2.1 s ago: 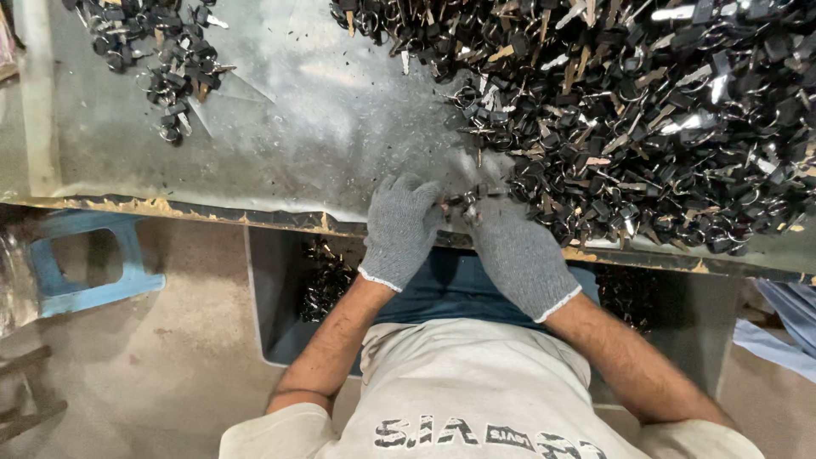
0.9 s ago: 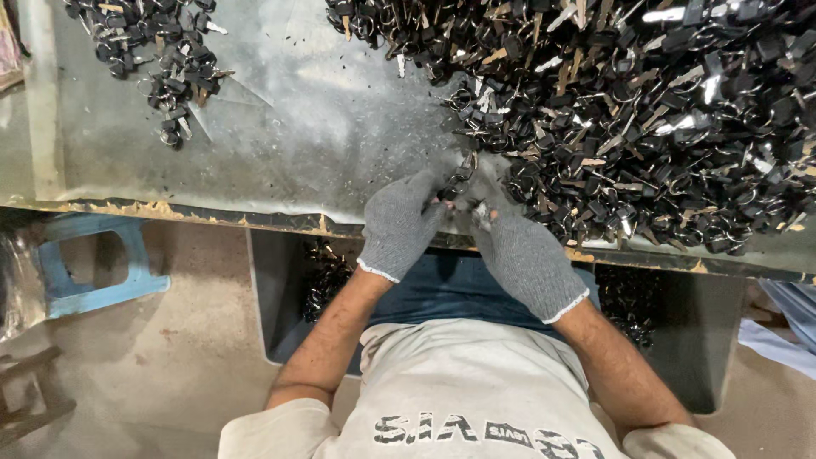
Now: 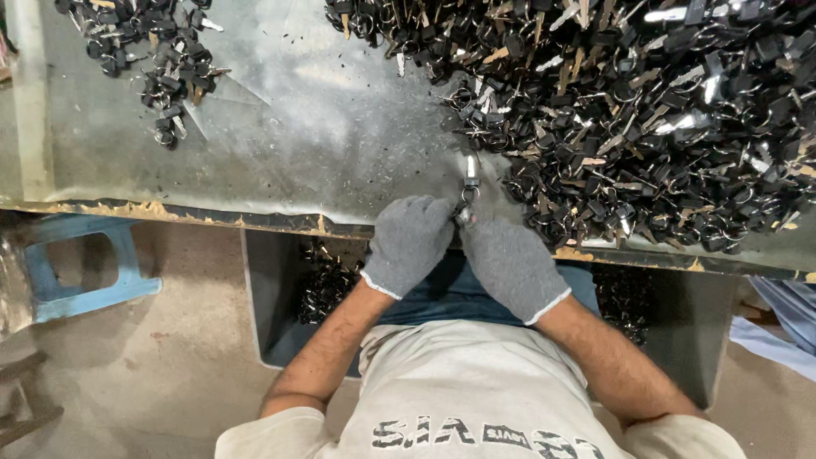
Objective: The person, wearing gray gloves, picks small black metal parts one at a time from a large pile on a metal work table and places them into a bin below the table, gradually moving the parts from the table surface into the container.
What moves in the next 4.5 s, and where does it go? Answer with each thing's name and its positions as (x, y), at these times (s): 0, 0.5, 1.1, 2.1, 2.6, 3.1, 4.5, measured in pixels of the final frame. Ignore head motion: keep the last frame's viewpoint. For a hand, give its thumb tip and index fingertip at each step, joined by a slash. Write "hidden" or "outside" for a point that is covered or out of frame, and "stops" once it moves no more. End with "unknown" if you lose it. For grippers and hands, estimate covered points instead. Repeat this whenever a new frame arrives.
black-headed keys on a ring: (469, 186) (196, 111) stops
black-headed keys on a ring: hidden (465, 160) (462, 174) (455, 182) (446, 182) (449, 185) (453, 186)
left hand: (446, 220)/(445, 207) (473, 172)/(467, 141) (441, 202)/(442, 182) (439, 208)/(436, 170) (432, 212)/(438, 176) (431, 209)/(439, 183) (439, 219)/(432, 218)
right hand: (467, 233)/(476, 227) (469, 243)/(474, 217) (478, 208)/(488, 195) (476, 237)/(480, 194) (468, 218)/(473, 192) (472, 223)/(478, 202) (451, 231)/(463, 221)

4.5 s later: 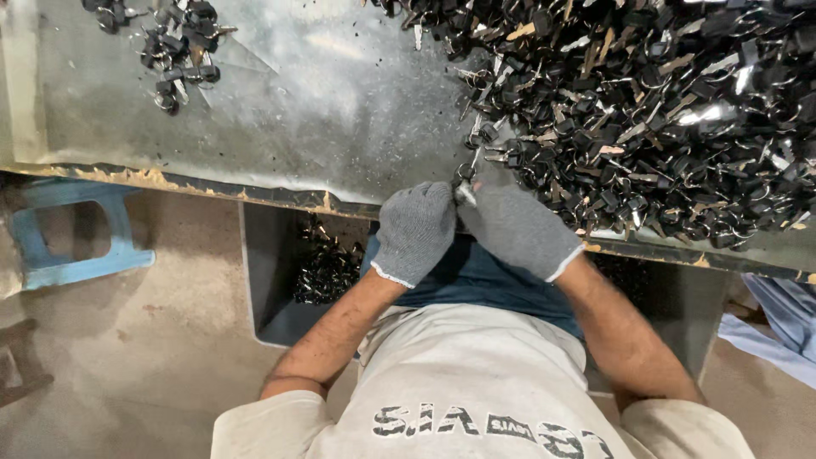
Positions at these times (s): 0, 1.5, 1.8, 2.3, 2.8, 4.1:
small metal hand tool: (465, 195) (483, 193) (483, 192) (470, 177) (469, 176) (476, 171)
black-headed keys on a ring: (478, 134) (484, 130) (476, 141) (463, 151) (463, 152) (473, 164)
left hand: (452, 201)/(445, 200) (468, 149)/(474, 121) (452, 187)/(464, 152) (448, 185)/(450, 163) (452, 180)/(454, 166) (457, 180)/(462, 162)
right hand: (463, 214)/(475, 205) (474, 208)/(489, 160) (480, 211)/(489, 169) (472, 193)/(479, 163) (484, 181)/(498, 169) (483, 189)/(494, 177)

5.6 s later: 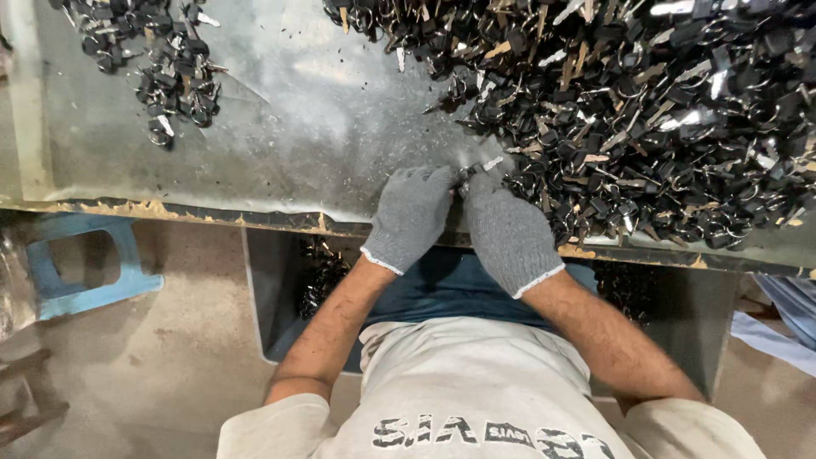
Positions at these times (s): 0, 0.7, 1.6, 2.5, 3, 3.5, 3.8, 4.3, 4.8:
small metal hand tool: (464, 189) (465, 194) (459, 199) (456, 200) (467, 220) (485, 205) (476, 213) (472, 191) (469, 193)
black-headed keys on a ring: (474, 171) (462, 174) (469, 179) (463, 184) (457, 196) (460, 182) stops
left hand: (446, 196)/(449, 177) (446, 199)/(449, 182) (441, 199)/(449, 173) (442, 205)/(450, 182) (434, 217)/(409, 168) (440, 199)/(444, 161) (455, 198)/(445, 146) (444, 202)/(447, 182) (444, 205)/(450, 185)
right hand: (480, 204)/(487, 192) (478, 198)/(492, 178) (453, 215)/(466, 200) (469, 213)/(482, 199) (461, 235)/(475, 168) (476, 226)/(497, 203) (475, 237)/(492, 187) (473, 203)/(490, 178) (475, 209)/(489, 181)

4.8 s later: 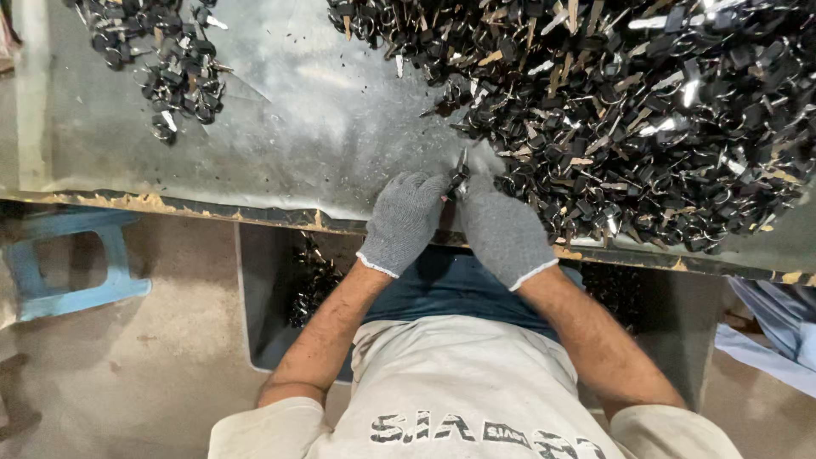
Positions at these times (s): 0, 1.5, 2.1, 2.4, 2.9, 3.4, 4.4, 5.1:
small metal hand tool: (462, 190) (465, 204) (470, 201) (459, 191) (463, 193) (466, 194) (465, 208) (447, 223)
black-headed keys on a ring: (458, 175) hidden (229, 53) stops
black-headed keys on a ring: (442, 108) (442, 108) (444, 176) (439, 177) (446, 175) (444, 173) (456, 192) (458, 185)
left hand: (438, 201)/(444, 181) (359, 145)/(356, 140) (447, 197)/(450, 161) (438, 198)/(435, 171) (439, 192)/(445, 170) (440, 198)/(436, 175) (435, 210)/(430, 199) (451, 189)/(455, 166)
right hand: (467, 206)/(481, 179) (462, 217)/(476, 199) (471, 221)/(484, 176) (460, 212)/(472, 187) (472, 203)/(479, 180) (458, 212)/(464, 191) (461, 228)/(476, 187) (453, 234)/(465, 220)

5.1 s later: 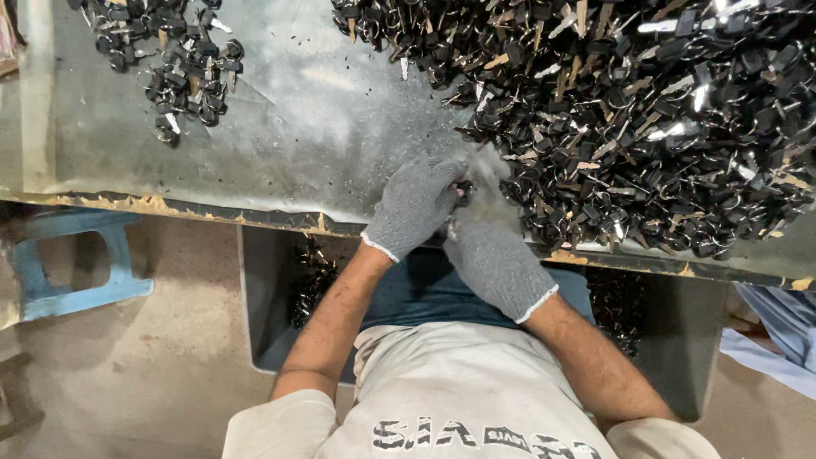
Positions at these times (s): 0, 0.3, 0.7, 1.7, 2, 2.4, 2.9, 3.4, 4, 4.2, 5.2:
small metal hand tool: (451, 228) (479, 203) (473, 193) (459, 214) (469, 219) (473, 203) (461, 190) (486, 198) (471, 197) (466, 197) (457, 199)
black-headed keys on a ring: (463, 190) (453, 178) (455, 181) (271, 110) (232, 91) stops
black-headed keys on a ring: hidden hidden hidden hidden (466, 112) (439, 180) (447, 179) (453, 177) (448, 176) (450, 181) (454, 180)
left hand: (456, 194)/(460, 171) (442, 205)/(443, 184) (443, 208)/(440, 194) (411, 119)/(409, 104) (456, 116)/(465, 86) (439, 200)/(429, 157) (445, 202)/(443, 182) (442, 196)/(442, 166) (439, 198)/(443, 176) stops
right hand: (457, 239)/(470, 225) (475, 223)/(490, 197) (471, 216)/(481, 173) (459, 219)/(475, 180) (465, 236)/(478, 213) (476, 224)/(481, 193) (465, 212)/(482, 174) (486, 220)/(501, 210) (470, 207)/(479, 204) (462, 211)/(470, 196) (457, 219)/(467, 207)

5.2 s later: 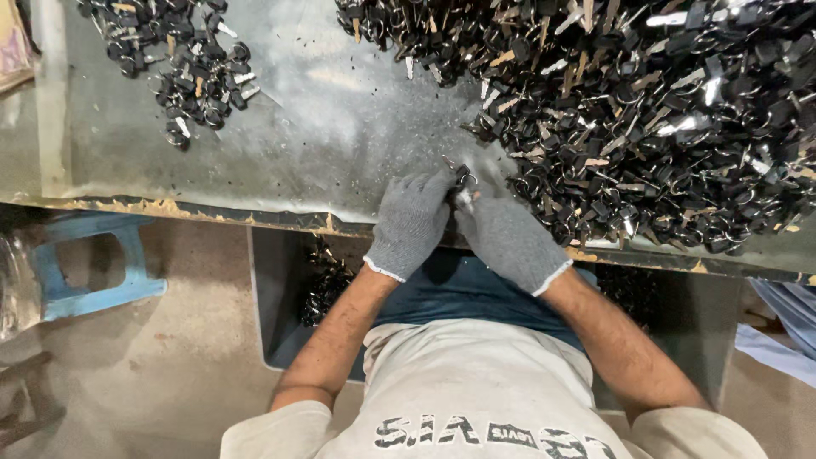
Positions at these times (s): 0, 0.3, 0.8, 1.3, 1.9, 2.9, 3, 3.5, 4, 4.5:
small metal hand tool: (464, 198) (476, 207) (464, 204) (476, 205) (485, 205) (472, 204) (480, 212) (477, 198) (494, 195) (468, 184)
black-headed keys on a ring: (460, 179) (461, 198) (471, 185) (351, 105) hidden hidden hidden hidden hidden hidden
left hand: (444, 203)/(450, 177) (443, 212)/(443, 191) (447, 212)/(456, 185) (417, 162)/(412, 138) (454, 202)/(451, 177) (450, 207)/(451, 194) (450, 207)/(449, 193) (455, 210)/(447, 207) (464, 191)/(461, 167) (450, 192)/(451, 181)
right hand: (464, 218)/(474, 205) (476, 223)/(480, 191) (472, 227)/(479, 222) (480, 221)/(485, 183) (486, 226)/(503, 182) (482, 216)/(490, 173) (487, 231)/(493, 185) (470, 213)/(484, 202) (494, 217)/(509, 208) (479, 202)/(489, 180)

